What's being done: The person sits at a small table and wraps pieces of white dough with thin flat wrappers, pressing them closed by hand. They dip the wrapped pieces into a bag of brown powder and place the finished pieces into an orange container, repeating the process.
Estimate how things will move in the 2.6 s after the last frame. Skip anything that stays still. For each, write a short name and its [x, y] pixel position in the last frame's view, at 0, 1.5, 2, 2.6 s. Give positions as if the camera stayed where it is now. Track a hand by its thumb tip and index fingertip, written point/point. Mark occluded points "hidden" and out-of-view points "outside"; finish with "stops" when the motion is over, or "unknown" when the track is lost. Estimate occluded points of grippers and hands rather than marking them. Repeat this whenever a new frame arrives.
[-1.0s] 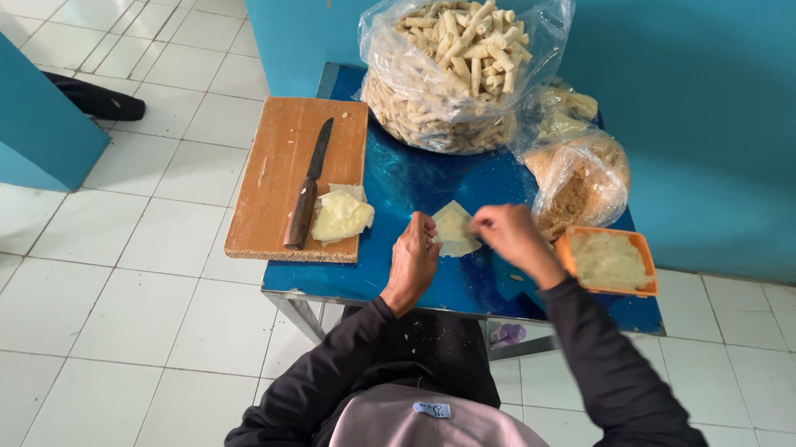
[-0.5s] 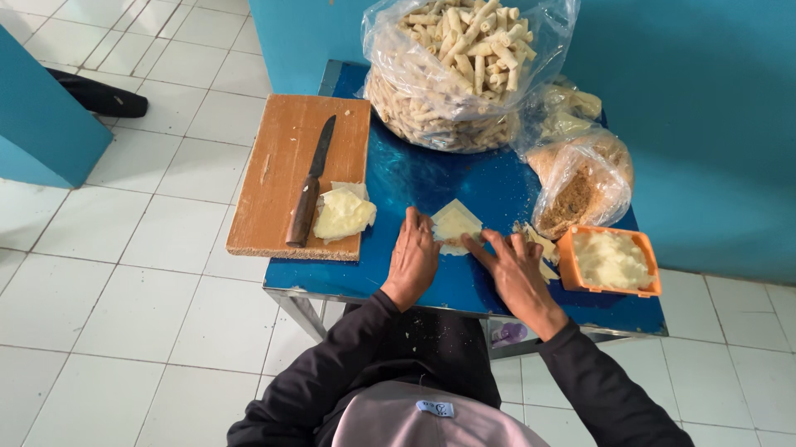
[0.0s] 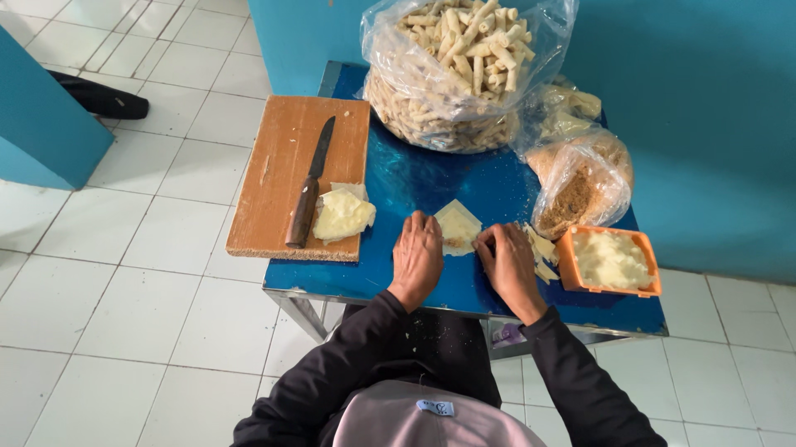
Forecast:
left hand: [435, 236]/[432, 229] [446, 239]/[447, 234] [447, 228]/[447, 225] [439, 229]/[441, 220]
right hand: [476, 242]/[486, 241] [461, 243]/[463, 235] [461, 234]/[464, 228] [462, 238]/[457, 225]

